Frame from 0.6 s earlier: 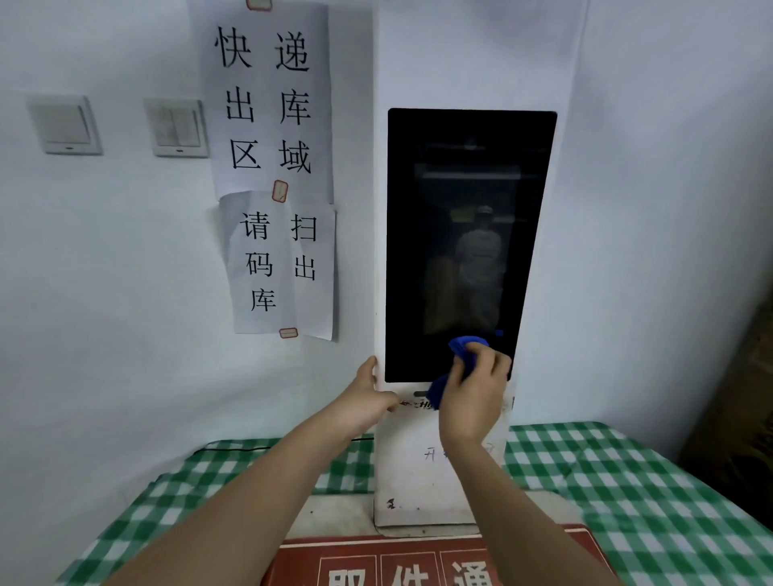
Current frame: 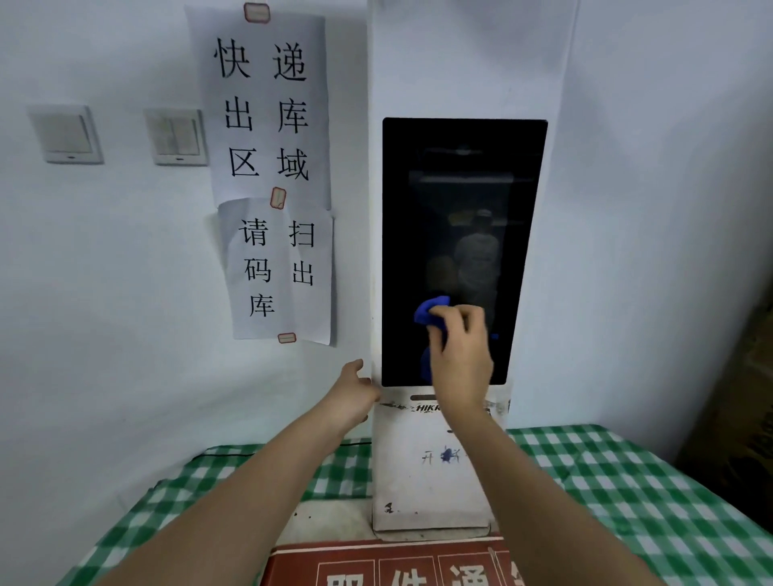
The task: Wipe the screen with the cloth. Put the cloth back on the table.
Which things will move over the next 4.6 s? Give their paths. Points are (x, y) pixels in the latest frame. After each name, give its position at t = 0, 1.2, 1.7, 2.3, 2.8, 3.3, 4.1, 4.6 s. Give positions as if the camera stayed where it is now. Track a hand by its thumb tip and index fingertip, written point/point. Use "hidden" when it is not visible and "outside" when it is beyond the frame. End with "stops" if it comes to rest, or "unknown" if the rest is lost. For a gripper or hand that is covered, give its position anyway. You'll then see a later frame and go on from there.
blue cloth: (432, 320) (405, 396) (474, 489) outside outside outside (664, 538) (653, 544)
left hand: (376, 395)/(360, 361) (366, 412)/(354, 380) (466, 472)/(479, 461) outside outside/(709, 564) outside (660, 518)/(662, 515) (619, 530)/(631, 534)
right hand: (435, 324)/(436, 311) (397, 365)/(401, 348) (473, 430)/(465, 429) outside/(649, 534) outside (729, 560)/(698, 585) (645, 483)/(619, 509) (659, 523)/(644, 523)

